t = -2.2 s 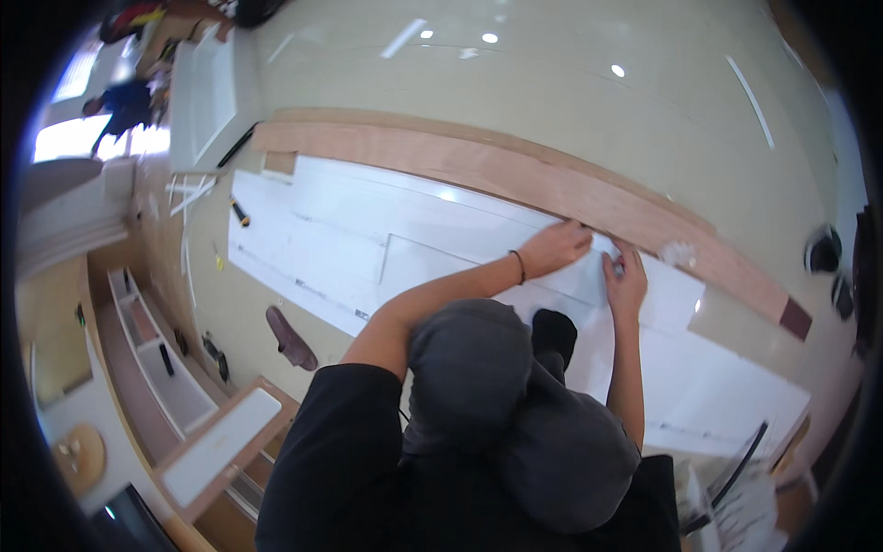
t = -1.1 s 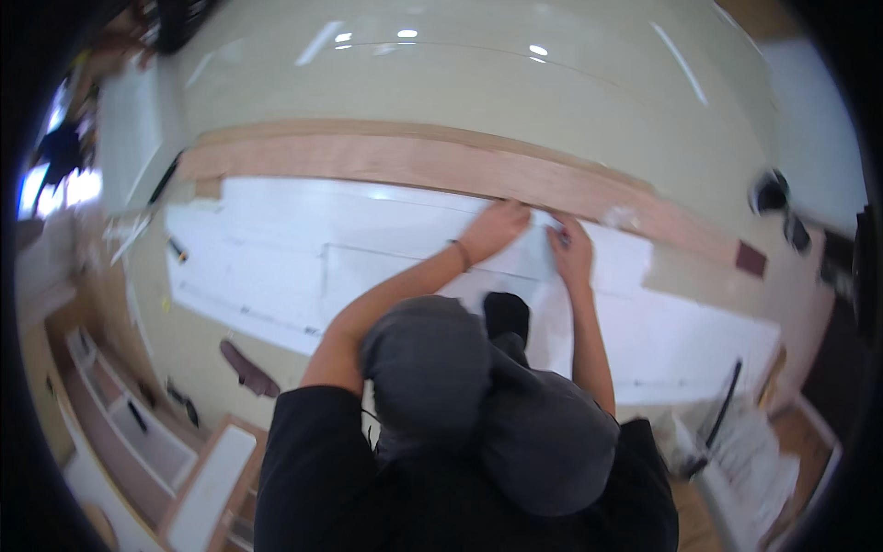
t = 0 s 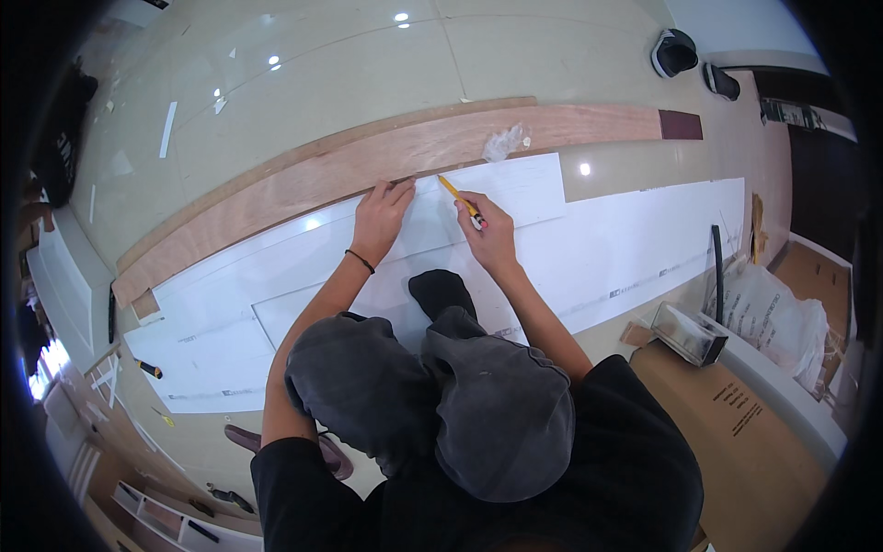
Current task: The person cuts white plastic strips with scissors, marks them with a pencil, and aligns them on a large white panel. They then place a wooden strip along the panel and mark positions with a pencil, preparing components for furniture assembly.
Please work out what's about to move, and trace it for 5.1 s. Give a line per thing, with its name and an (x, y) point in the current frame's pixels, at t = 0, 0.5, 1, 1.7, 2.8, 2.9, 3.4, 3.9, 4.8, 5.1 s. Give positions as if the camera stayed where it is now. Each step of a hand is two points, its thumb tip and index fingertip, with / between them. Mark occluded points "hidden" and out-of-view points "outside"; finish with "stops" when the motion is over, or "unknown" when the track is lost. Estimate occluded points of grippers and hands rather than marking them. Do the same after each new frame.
yellow pencil: (458, 197) (456, 198) (454, 204) (459, 213) (443, 211) (459, 204) (443, 173) (451, 169) stops
long white plastic strip: (304, 225) (304, 224) (303, 226) (303, 227) (295, 229) (296, 230) (277, 230) (261, 234) stops
left hand: (404, 202)/(412, 189) (405, 201)/(413, 189) (404, 202)/(412, 188) (403, 205)/(412, 188) (401, 207)/(412, 186) (402, 207)/(411, 186) (409, 203)/(415, 189) (207, 265)/(187, 277) stops
right hand: (459, 206)/(462, 196) (457, 207)/(458, 199) (454, 212)/(457, 202) (459, 218)/(462, 209) (450, 214)/(452, 206) (462, 208)/(464, 199) (440, 202)/(433, 189) (452, 196)/(441, 180) stops

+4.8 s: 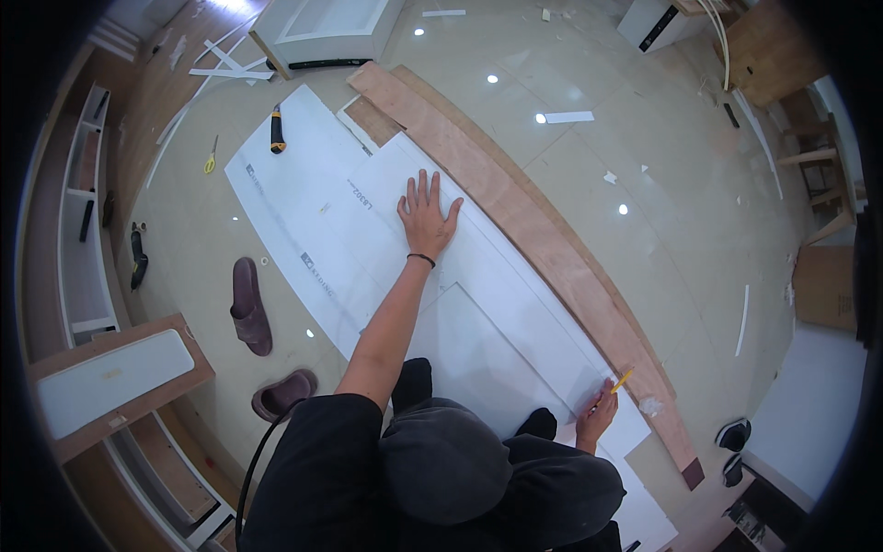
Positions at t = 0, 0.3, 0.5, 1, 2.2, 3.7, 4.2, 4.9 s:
yellow pencil: (618, 385) (618, 384) (619, 385) (553, 281) (428, 170) (551, 315) (534, 291) hidden
long white plastic strip: (510, 259) (510, 260) (509, 261) (504, 247) hidden (493, 239) (493, 238) (534, 295)
notched white panel: (488, 284) (488, 284) (488, 284) (488, 284) (488, 284) (488, 284) (488, 284) (493, 309)
left hand: (459, 201)/(435, 174) (459, 202)/(435, 175) (462, 204)/(435, 175) (469, 209)/(437, 176) (467, 217)/(444, 186) (465, 210)/(436, 175) (465, 209)/(435, 174) (445, 195)/(417, 161)
right hand: (598, 396)/(607, 383) (598, 396)/(607, 383) (599, 396)/(608, 382) (553, 295)/(557, 276) (422, 170)/(428, 165) (549, 318)/(552, 313) (537, 302)/(543, 296) (603, 389)/(613, 381)

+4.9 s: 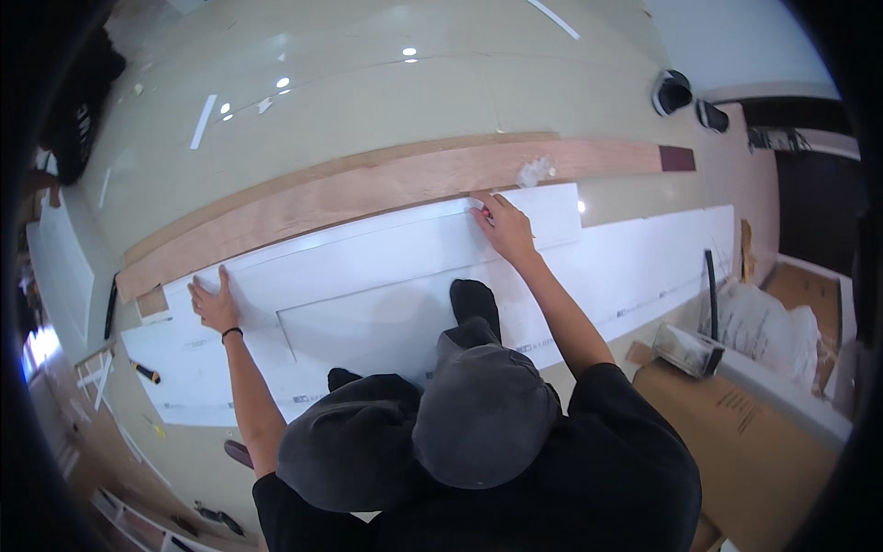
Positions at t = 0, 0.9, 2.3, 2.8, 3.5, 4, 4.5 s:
long white plastic strip: (331, 237) (307, 256) (324, 244) (323, 248) (320, 245) (326, 247) (328, 247)
notched white panel: (352, 265) (325, 284) (351, 272) (345, 275) stops
left hand: (224, 268)/(193, 276) (233, 291)/(214, 277) (233, 273)/(211, 276) (241, 271)/(214, 279) (242, 270)/(208, 272) (372, 250)/(370, 234) (368, 248)/(369, 235)
right hand: (475, 213)/(476, 197) (479, 229)/(479, 215) (475, 226)/(481, 211) (477, 226)/(481, 212) (480, 224)/(484, 209) (472, 228)/(477, 213) (471, 227)/(476, 214)

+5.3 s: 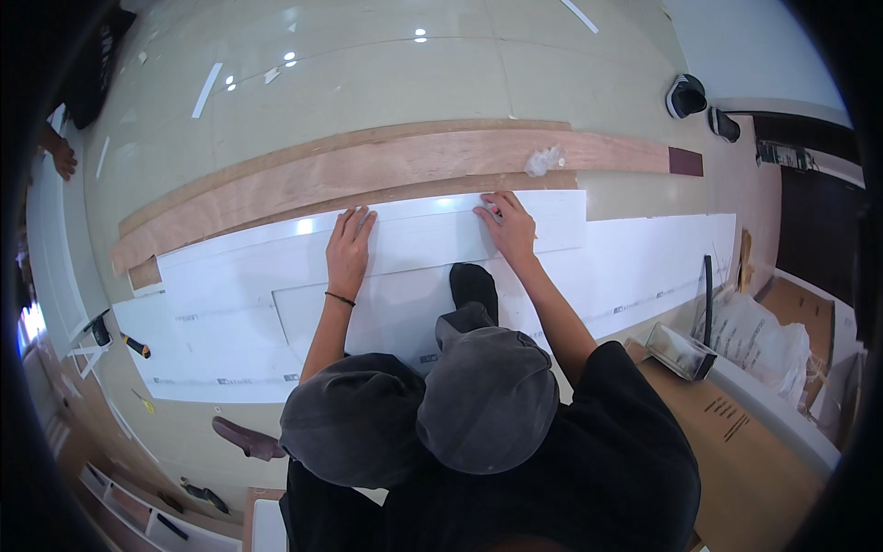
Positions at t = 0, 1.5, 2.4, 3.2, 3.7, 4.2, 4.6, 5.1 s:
long white plastic strip: (326, 224) (310, 224) (333, 221) (315, 217) stops
left hand: (362, 232)/(371, 215) (238, 235)/(206, 250) (230, 243)/(205, 246) (239, 239)/(218, 239) stops

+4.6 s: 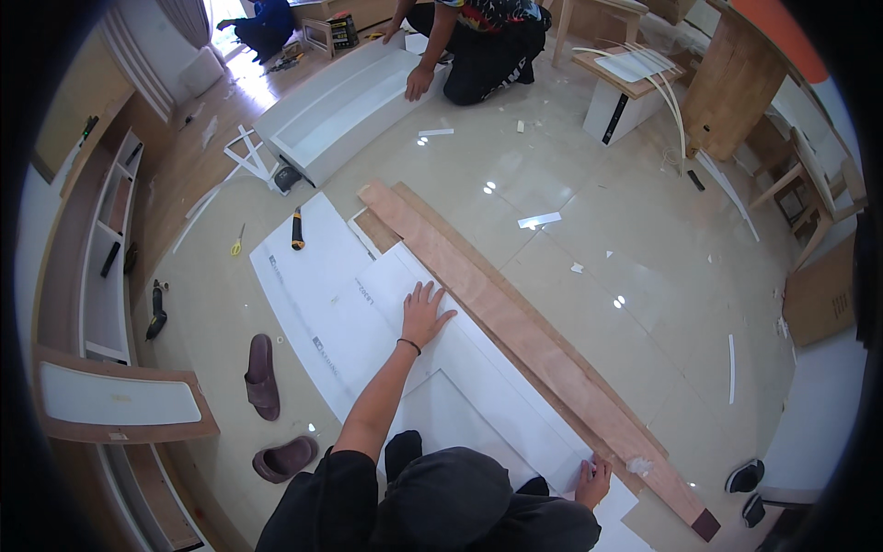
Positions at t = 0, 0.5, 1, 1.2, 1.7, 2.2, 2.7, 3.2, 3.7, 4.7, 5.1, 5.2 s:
yellow pencil: hidden hidden hidden hidden hidden hidden hidden hidden (571, 450) (535, 431) (532, 426) (530, 423)
long white plastic strip: (501, 362) (502, 360) (500, 361) (497, 360) (496, 362) (498, 363) (495, 360) (486, 360) (487, 349) (488, 359) stops
left hand: (454, 313)/(442, 290) (455, 312)/(442, 290) (453, 310)/(441, 289) (451, 316)/(441, 298) (493, 385)/(501, 370) (497, 391)/(506, 376) (494, 392)/(504, 376) (492, 391)/(505, 375) (496, 387)/(506, 378) (485, 379)/(502, 371) stops
right hand: (585, 463)/(595, 457) (585, 464)/(595, 457) (585, 463)/(595, 457) (585, 463)/(595, 456) (584, 464)/(594, 457) (585, 463)/(594, 457) (585, 463)/(600, 454) (554, 447)/(554, 441) (536, 419)/(551, 407) (534, 439)/(541, 432) (529, 430)/(535, 424) (528, 427)/(533, 421)

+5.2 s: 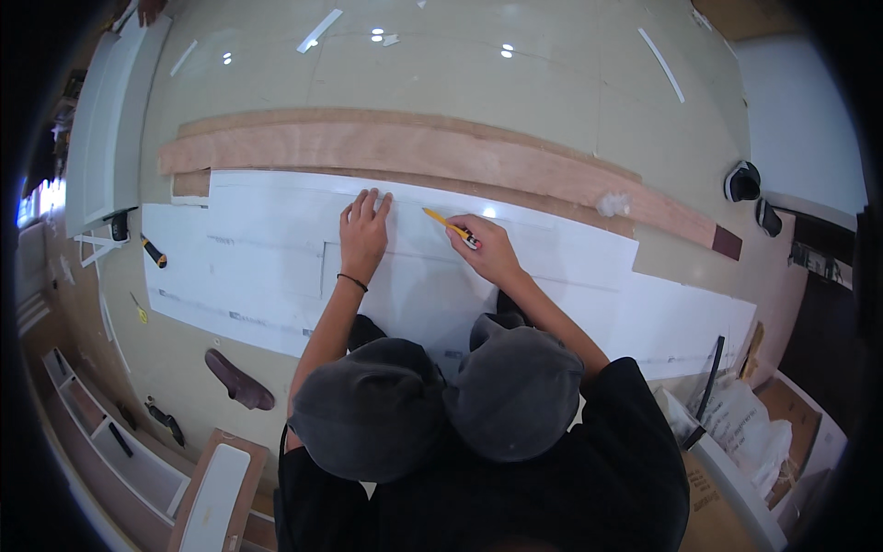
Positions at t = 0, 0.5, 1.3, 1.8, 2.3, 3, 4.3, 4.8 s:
yellow pencil: (450, 228) (444, 223) (500, 232) (559, 243) (488, 226) (360, 209) (239, 183) (252, 184)
left hand: (376, 216)/(386, 195) (377, 214)/(386, 195) (377, 219)/(384, 195) (374, 221)/(383, 195) (373, 222)/(382, 195) (393, 218)/(391, 194) (414, 218)/(415, 195) (416, 219)/(418, 195)
right hand: (450, 234)/(452, 223) (441, 229)/(444, 220) (499, 237)/(501, 230) (557, 246)/(560, 240) (491, 232)/(494, 225) (362, 213)/(360, 202) (238, 186)/(241, 179) (250, 189)/(254, 181)

